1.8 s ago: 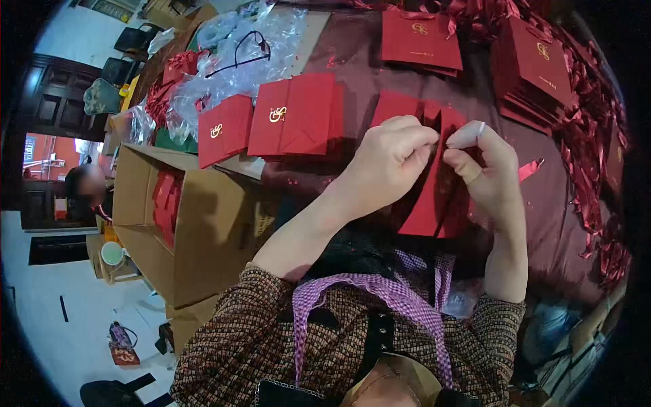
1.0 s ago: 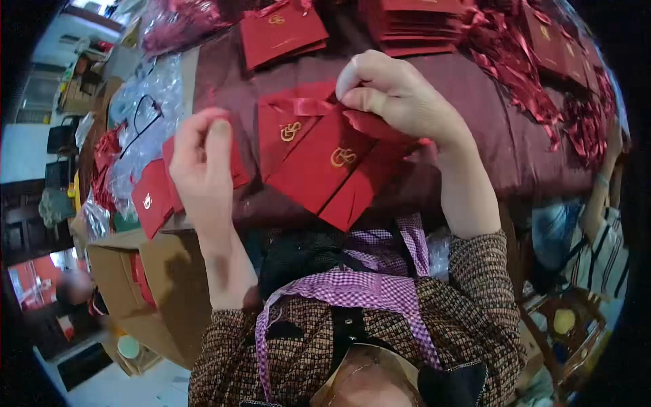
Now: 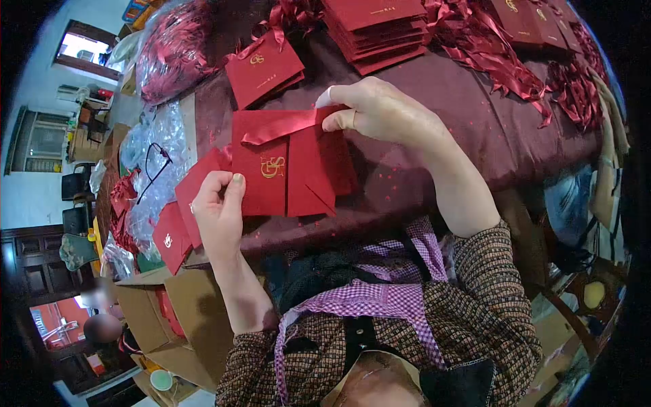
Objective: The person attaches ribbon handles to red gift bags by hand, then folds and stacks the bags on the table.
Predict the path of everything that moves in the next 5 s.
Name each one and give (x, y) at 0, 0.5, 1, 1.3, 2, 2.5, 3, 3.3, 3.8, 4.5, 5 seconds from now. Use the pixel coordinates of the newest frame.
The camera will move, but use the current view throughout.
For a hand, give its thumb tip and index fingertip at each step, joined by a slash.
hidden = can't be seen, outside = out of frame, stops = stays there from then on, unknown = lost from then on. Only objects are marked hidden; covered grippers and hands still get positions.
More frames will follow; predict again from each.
red gift bag with gold logo: (285, 163) (292, 151) (297, 158) (299, 159) (310, 147) (315, 146) (308, 146) (306, 152) (320, 146) (331, 152) (335, 169)
red satin ribbon: (285, 126) (283, 115) (293, 132) (292, 133) (301, 113) (305, 111) (303, 110) (300, 112) (316, 112) (326, 119) (317, 161)
left hand: (238, 177)/(238, 182) (243, 160)/(245, 157) (266, 183)/(261, 154) (268, 183)/(262, 157) (279, 178)/(275, 159) (285, 181)/(279, 160) (278, 177)/(273, 157) (274, 175)/(269, 156) (292, 181)/(290, 161) (298, 191)/(301, 174) (296, 189)/(299, 183)
right hand: (331, 125)/(326, 107) (353, 121)/(319, 109) (292, 178)/(293, 164) (286, 178)/(289, 169) (298, 179)/(306, 169) (301, 175)/(312, 167) (304, 172)/(304, 163) (306, 175)/(313, 166) (315, 178)/(321, 169) (327, 184)/(339, 175) (327, 162)/(317, 141)

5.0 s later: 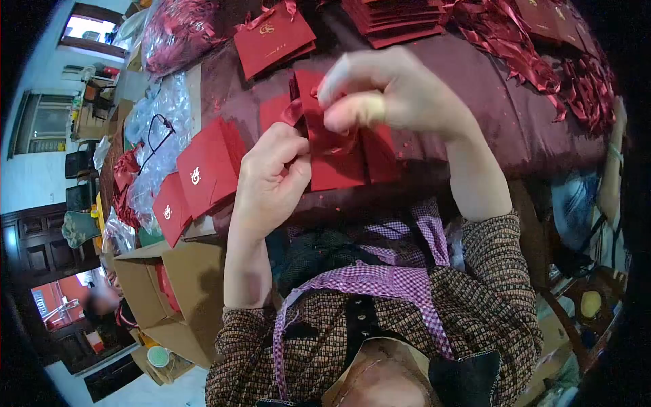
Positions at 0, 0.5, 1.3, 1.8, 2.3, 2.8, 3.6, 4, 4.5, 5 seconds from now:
red gift bag with gold logo: (344, 137) (361, 193) (353, 157) (333, 146) (322, 143) (322, 147) (319, 164) (323, 164) (329, 166) (329, 163)
red satin ribbon: (325, 127) (308, 166) (241, 111) hidden hidden hidden hidden hidden hidden hidden
red satin ribbon: hidden hidden hidden hidden (449, 92) (417, 93) (293, 137) (293, 134) (292, 130) (292, 126)
left hand: (301, 156)/(305, 150) (245, 151)/(249, 159) (291, 137)/(283, 135) (277, 125)/(281, 125) (264, 129)/(270, 127) (269, 144)/(269, 128) (279, 154)/(271, 133) (284, 153)/(279, 131) (285, 156)/(282, 134) (279, 151)/(273, 130)
right hand: (336, 125)/(327, 104) (345, 163)/(350, 149) (335, 88)/(326, 87) (481, 41)/(478, 20) (456, 115)/(456, 98) (416, 106)/(412, 87) (305, 139)/(312, 130) (307, 138)/(315, 128) (305, 137)/(313, 134) (300, 130)/(304, 122)

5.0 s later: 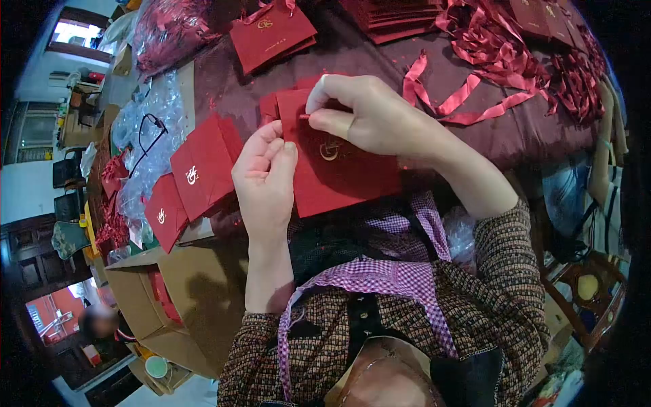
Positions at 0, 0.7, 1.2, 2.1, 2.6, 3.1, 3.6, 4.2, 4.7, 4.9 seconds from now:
red gift bag with gold logo: (341, 155) (336, 158) (338, 162) (353, 177) (361, 172) (354, 178) (350, 166) (349, 152) (330, 123) (331, 107)
red satin ribbon: (305, 117) (313, 126) (306, 131) (359, 145) (391, 155) (347, 138) (307, 121) (344, 127) (345, 103) (348, 83)
left hand: (289, 143)/(281, 122) (290, 151)/(287, 126) (295, 153)/(286, 125) (316, 166)/(307, 139) (317, 145)/(318, 120) (315, 147)/(319, 141) (215, 136)/(213, 129) (300, 160)/(292, 160) (284, 140)/(277, 148) (289, 119)/(281, 125)
right hand: (314, 120)/(317, 113) (321, 127)/(317, 119) (316, 130)/(315, 120) (328, 135)/(326, 127) (337, 138)/(331, 113) (335, 133)/(315, 124) (338, 104)/(335, 102) (405, 83)/(393, 71) (413, 114)/(414, 110) (435, 88)/(419, 79)

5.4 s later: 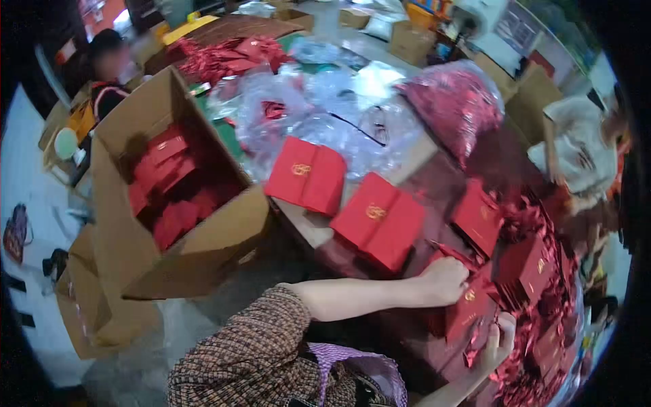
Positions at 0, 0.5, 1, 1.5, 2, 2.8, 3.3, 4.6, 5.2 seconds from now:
red gift bag with gold logo: (468, 305) (458, 303) (460, 303) (464, 300) (468, 293) (464, 293) (465, 294) stops
red satin ribbon: (474, 341) (474, 278) (471, 281) (474, 283) (477, 280) (473, 280) (476, 281) (479, 280) (481, 281)
left hand: (462, 286)/(455, 283) (460, 285)/(453, 283) (453, 293)/(451, 289) (455, 296)/(454, 291) (451, 284)/(453, 277) (445, 288)/(447, 283) (449, 288)/(448, 286) (455, 282)/(459, 280) (453, 289)/(454, 283)
right hand: (492, 327)/(494, 322) (461, 299)/(465, 295) (464, 300)/(466, 297) (465, 301)/(468, 297) (461, 295)/(467, 291) (457, 297)/(461, 298) (459, 297)/(463, 297) stops

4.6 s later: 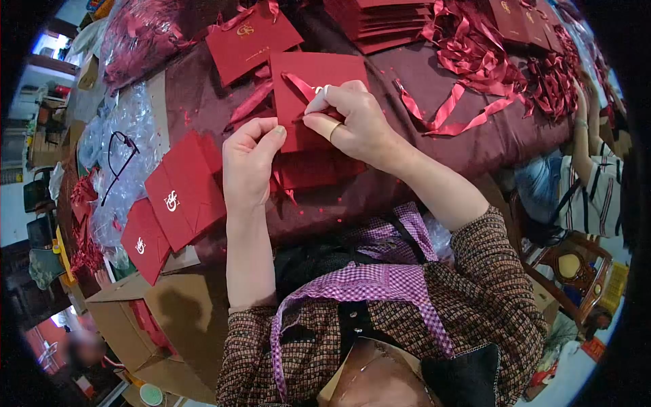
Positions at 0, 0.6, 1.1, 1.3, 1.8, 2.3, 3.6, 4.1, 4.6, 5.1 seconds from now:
red gift bag with gold logo: (318, 102) (324, 100) (321, 102) (321, 107) (316, 107) (319, 109) (367, 164) (384, 211) (380, 245) (358, 207)
red satin ribbon: (300, 85) (304, 83) (302, 84) (302, 88) (301, 88) (301, 90) (355, 149) (322, 167) (311, 219) (359, 168)
left hand: (281, 128)/(284, 119) (296, 129)/(292, 122) (284, 129)/(285, 117) (291, 129)/(293, 114) (288, 133)/(291, 119) (290, 132)/(293, 115) (326, 206)/(332, 194) (327, 231)/(335, 220) (258, 204)/(265, 204) (308, 201)/(305, 171)
right hand: (311, 120)/(319, 116) (311, 122)/(320, 120) (314, 110)/(319, 104) (313, 108)/(318, 105) (315, 109)/(317, 108) (312, 119)/(317, 117) (359, 220)/(367, 208) (388, 254)/(369, 207) (402, 231)/(405, 236) (368, 159)/(375, 148)

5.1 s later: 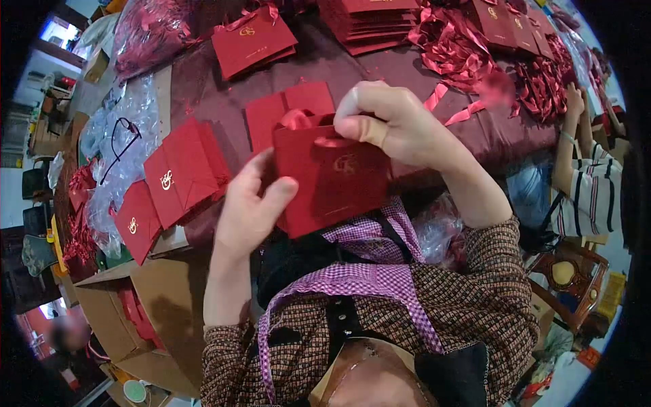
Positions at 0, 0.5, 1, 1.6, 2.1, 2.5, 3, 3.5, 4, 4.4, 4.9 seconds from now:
red gift bag with gold logo: (333, 178) (289, 183) (253, 216) (225, 202) (221, 197) (202, 182) outside (251, 45) (249, 52) (245, 52) (253, 45)
red gift bag with gold logo: (253, 42) (253, 42) (248, 41) (263, 35) (240, 18) (255, 43) (253, 40) hidden hidden hidden hidden
red satin ribbon: (297, 120) (326, 112) (271, 128) (224, 121) (216, 115) (183, 100) hidden hidden hidden hidden hidden
red satin ribbon: (334, 141) (279, 142) (227, 180) (190, 172) (182, 167) (158, 150) outside (241, 21) (236, 27) (234, 27) hidden
left hand: (287, 171)/(288, 147) (234, 173)/(241, 153) (190, 220)/(193, 193) (167, 217)/(167, 202) (163, 216)/(163, 203) (141, 204)/(143, 191) outside/(152, 0) (228, 38)/(227, 42) (247, 48)/(217, 47) (235, 50)/(215, 49) (199, 20)/(194, 25)
right hand: (340, 129)/(349, 124) (339, 97)/(335, 98) (280, 21)/(263, 17) (284, 19)/(289, 7) (265, 6)/outside (281, 27)/(275, 15) outside (272, 29)/(269, 23) (273, 48)/(275, 42) (273, 45)/(269, 35) (350, 21)/(335, 13)

